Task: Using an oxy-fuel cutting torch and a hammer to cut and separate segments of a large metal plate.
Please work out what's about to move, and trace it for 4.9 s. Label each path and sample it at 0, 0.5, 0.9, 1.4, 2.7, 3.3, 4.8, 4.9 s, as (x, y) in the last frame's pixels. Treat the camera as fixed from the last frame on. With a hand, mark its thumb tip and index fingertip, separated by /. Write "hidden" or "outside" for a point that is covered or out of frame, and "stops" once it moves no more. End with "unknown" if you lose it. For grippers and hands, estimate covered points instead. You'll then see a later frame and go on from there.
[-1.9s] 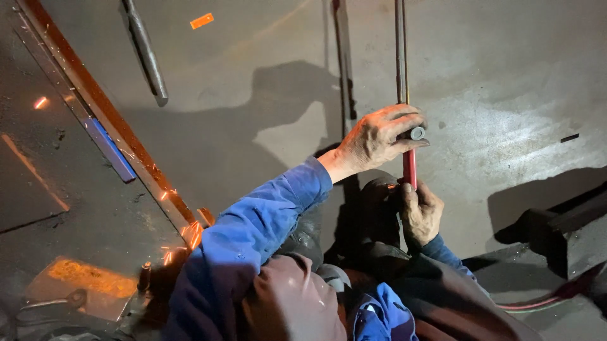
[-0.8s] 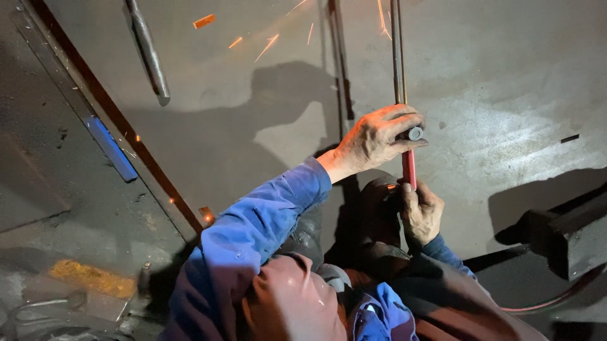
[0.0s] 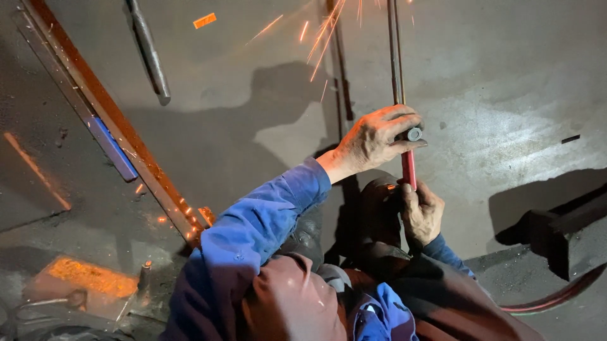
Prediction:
red-handled cutting torch: (405, 133) (404, 133) (403, 133) (402, 134) (401, 133) (396, 139) (469, 125) (473, 129)
metal-handled hammer: (148, 47) (148, 47) (148, 47) (148, 47) (148, 47) (148, 47) (147, 5) (182, 14)
left hand: (421, 147)/(419, 121) (421, 147)/(418, 124) (419, 148)/(418, 123) (419, 147)/(416, 124) (418, 147)/(415, 123) (409, 157)/(422, 131) (171, 49)/(188, 66) (197, 61)/(205, 84)
right hand: (407, 185)/(402, 181) (407, 185)/(403, 181) (407, 186)/(403, 181) (407, 186)/(404, 181) (406, 186)/(403, 181) (397, 192)/(396, 184) (438, 188)/(432, 183) (440, 188)/(434, 183)

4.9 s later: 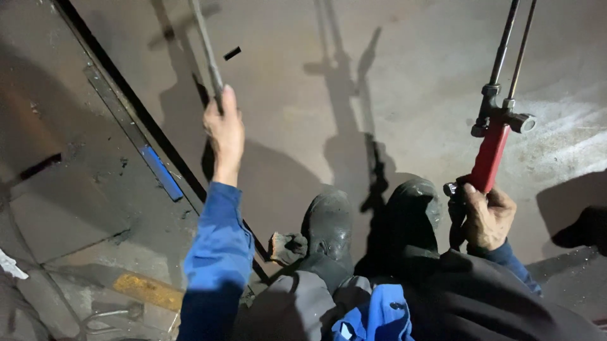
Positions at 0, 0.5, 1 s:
metal-handled hammer: (209, 49) (296, 47) (314, 43)
left hand: (225, 87)/(232, 106) (287, 87)/(278, 97) (293, 84)/(277, 88)

